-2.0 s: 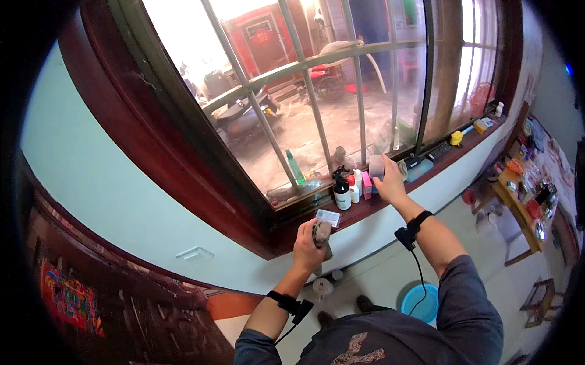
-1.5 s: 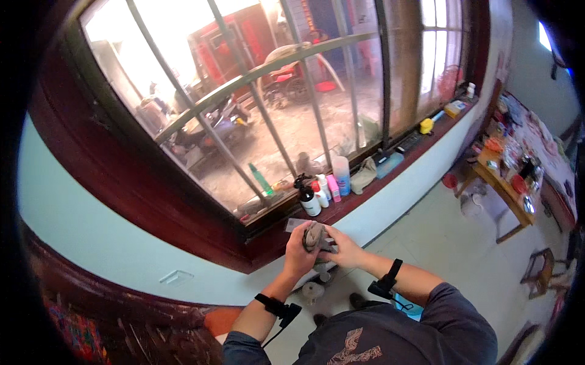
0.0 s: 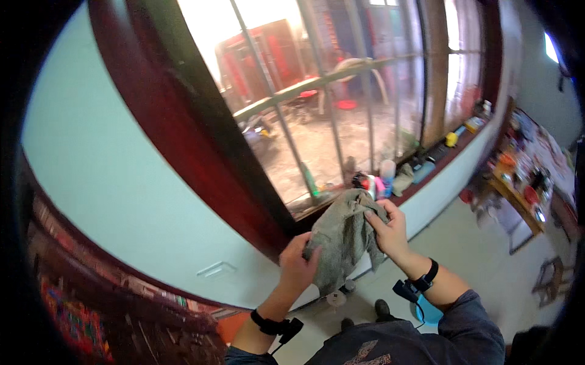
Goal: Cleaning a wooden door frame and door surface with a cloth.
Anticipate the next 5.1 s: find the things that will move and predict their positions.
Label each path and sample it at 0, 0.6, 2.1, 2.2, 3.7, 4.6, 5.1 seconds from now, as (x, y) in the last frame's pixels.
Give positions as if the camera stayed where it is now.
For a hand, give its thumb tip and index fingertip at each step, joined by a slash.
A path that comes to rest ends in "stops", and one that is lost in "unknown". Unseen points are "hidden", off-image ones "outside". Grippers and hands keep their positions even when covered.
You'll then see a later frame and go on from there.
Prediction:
gray cleaning cloth: (344, 235) (229, 164) (173, 109) (166, 93) (138, 21) (185, 118) (282, 241)
left hand: (317, 246)/(313, 235) (186, 160)/(172, 147) (154, 77)/(133, 43) (149, 67)/(130, 33) unknown
right hand: (366, 212)/(366, 209) (238, 149)/(231, 124) (148, 78)/(160, 37) (141, 66)/(154, 29) unknown

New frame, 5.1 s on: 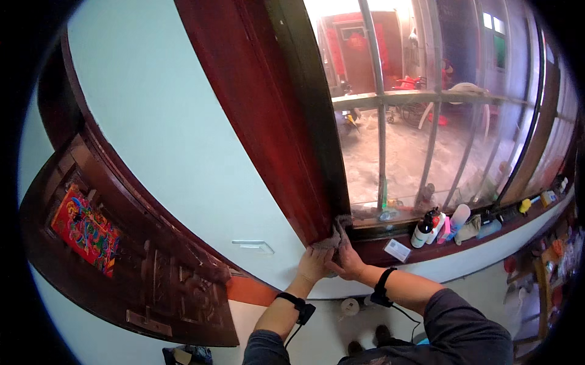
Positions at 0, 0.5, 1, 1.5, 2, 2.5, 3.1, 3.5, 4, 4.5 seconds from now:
gray cleaning cloth: (331, 241) (318, 186) (329, 230) (312, 179) (293, 123) (288, 133) (292, 115) (297, 113) (305, 120) (312, 139)
left hand: (333, 260)/(331, 242) (322, 207)/(305, 183) (333, 252)/(325, 233) (317, 180)/(296, 146) (287, 102)/(259, 56) (293, 121)/(264, 70) (296, 121)/(282, 68) (305, 111)/(291, 60) (312, 97)/(299, 79) (313, 108)/(304, 97)
right hand: (325, 261)/(336, 227) (308, 224)/(317, 174) (327, 250)/(334, 216) (309, 174)/(314, 140) (267, 86)/(281, 61) (274, 104)/(294, 71) (300, 58)/(308, 44) (312, 72)/(316, 58) (324, 72)/(303, 33) (325, 94)/(316, 78)

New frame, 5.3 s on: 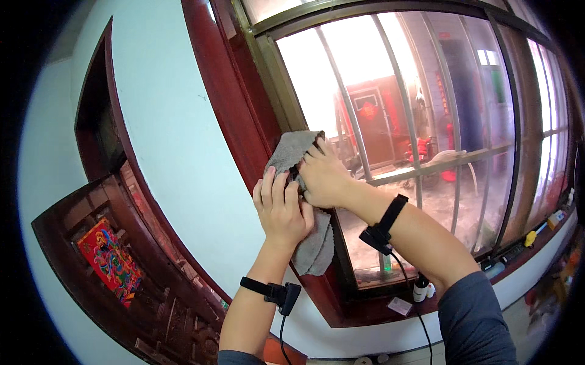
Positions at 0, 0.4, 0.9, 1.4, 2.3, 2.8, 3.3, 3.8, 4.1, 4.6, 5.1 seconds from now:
gray cleaning cloth: (305, 196) (305, 220) (309, 223) (281, 170) (275, 159) (282, 172) (286, 182) (286, 181) (302, 218) (327, 269) (254, 344)
left hand: (299, 201)/(296, 185) (303, 224)/(300, 197) (304, 222)/(296, 193) (274, 150)/(263, 107) (273, 145)/(241, 118) (275, 166)/(256, 134) (277, 172)/(261, 144) (279, 172)/(264, 147) (300, 213)/(286, 194) (316, 278)/(320, 257) (243, 353)/(240, 336)
right hand: (311, 192)/(304, 163) (316, 221)/(313, 188) (316, 219)/(311, 186) (292, 152)/(289, 118) (273, 136)/(269, 121) (280, 154)/(275, 136) (276, 158)/(283, 155) (278, 159)/(284, 154) (302, 205)/(302, 199) (325, 265)/(328, 265) (255, 340)/(261, 334)

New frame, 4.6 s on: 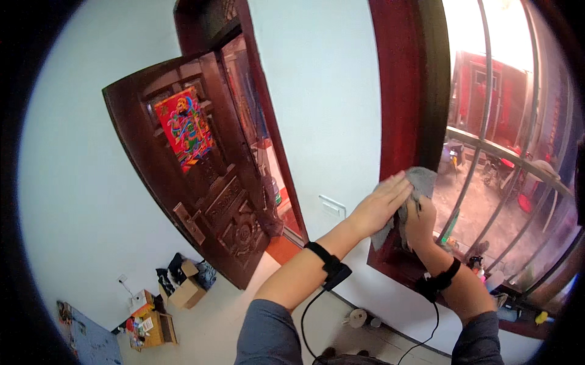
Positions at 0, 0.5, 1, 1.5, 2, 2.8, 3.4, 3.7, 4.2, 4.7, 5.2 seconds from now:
gray cleaning cloth: (407, 203) (300, 242) (214, 246) (189, 231) (185, 193) (177, 186) (174, 172) (170, 160) (168, 175) stops
dark wooden door with colorful poster: (201, 169) (201, 169) (201, 169) (201, 169) (194, 170) (195, 167) (194, 162) (195, 159) (188, 158) stops
left hand: (393, 205)/(408, 186) (282, 247)/(293, 227) (178, 266)/(183, 254) (192, 241)/(182, 217) (159, 189)/(146, 181) (153, 184)/(143, 176) (151, 178)/(142, 171) (171, 182)/(168, 171) (168, 185)/(162, 176) (170, 179)/(164, 176) (164, 178)/(161, 175)
right hand: (408, 198)/(409, 200) (302, 239)/(311, 235) (217, 233)/(222, 233) (189, 219)/(189, 217) (185, 191)/(184, 184) (179, 182)/(179, 179) (172, 170)/(174, 166) (164, 161)/(165, 155) (169, 175)/(172, 170) (170, 174)/(171, 167) (168, 180)/(171, 173)

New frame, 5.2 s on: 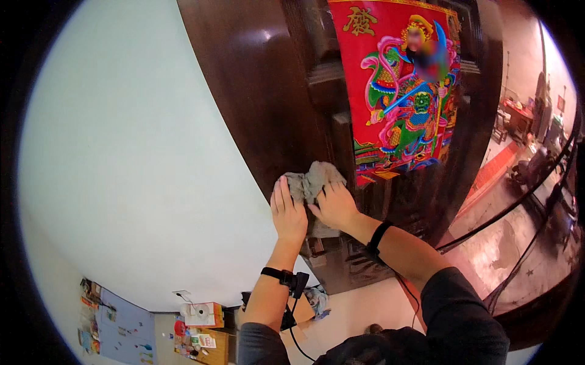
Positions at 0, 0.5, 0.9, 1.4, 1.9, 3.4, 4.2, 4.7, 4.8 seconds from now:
gray cleaning cloth: (311, 190) (302, 155) (307, 183) (302, 197) (290, 147) (304, 185) (309, 208) (316, 211) (315, 213)
left hand: (299, 198)/(291, 190) (295, 171)/(284, 163) (302, 192)/(289, 188) (303, 199)/(290, 188) (285, 157)/(266, 149) (302, 185)/(287, 172) (309, 213)/(301, 199) (296, 207)/(296, 195) (290, 203)/(293, 190)
right hand: (309, 204)/(317, 186) (293, 164)/(300, 139) (304, 191)/(319, 173) (306, 203)/(315, 189) (285, 158)/(296, 125) (298, 197)/(314, 178) (318, 231)/(329, 204) (331, 194)/(340, 179) (331, 189)/(339, 179)

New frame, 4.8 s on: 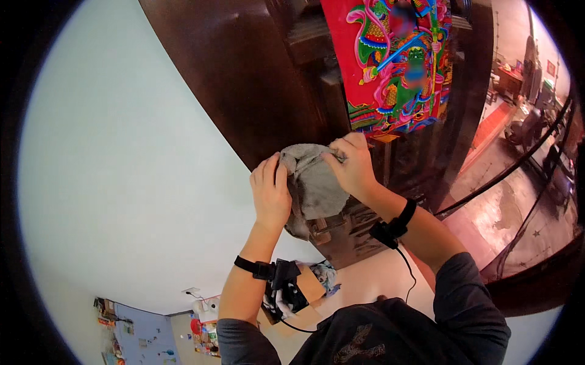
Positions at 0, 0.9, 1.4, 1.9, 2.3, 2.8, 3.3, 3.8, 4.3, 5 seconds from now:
gray cleaning cloth: (311, 184) (293, 137) (249, 6) outside outside outside outside outside outside hidden
left hand: (282, 178)/(283, 162) (289, 140)/(267, 112) (225, 1)/outside outside unknown
right hand: (325, 156)/(333, 144) (297, 147)/(283, 114) (231, 13)/outside outside unknown

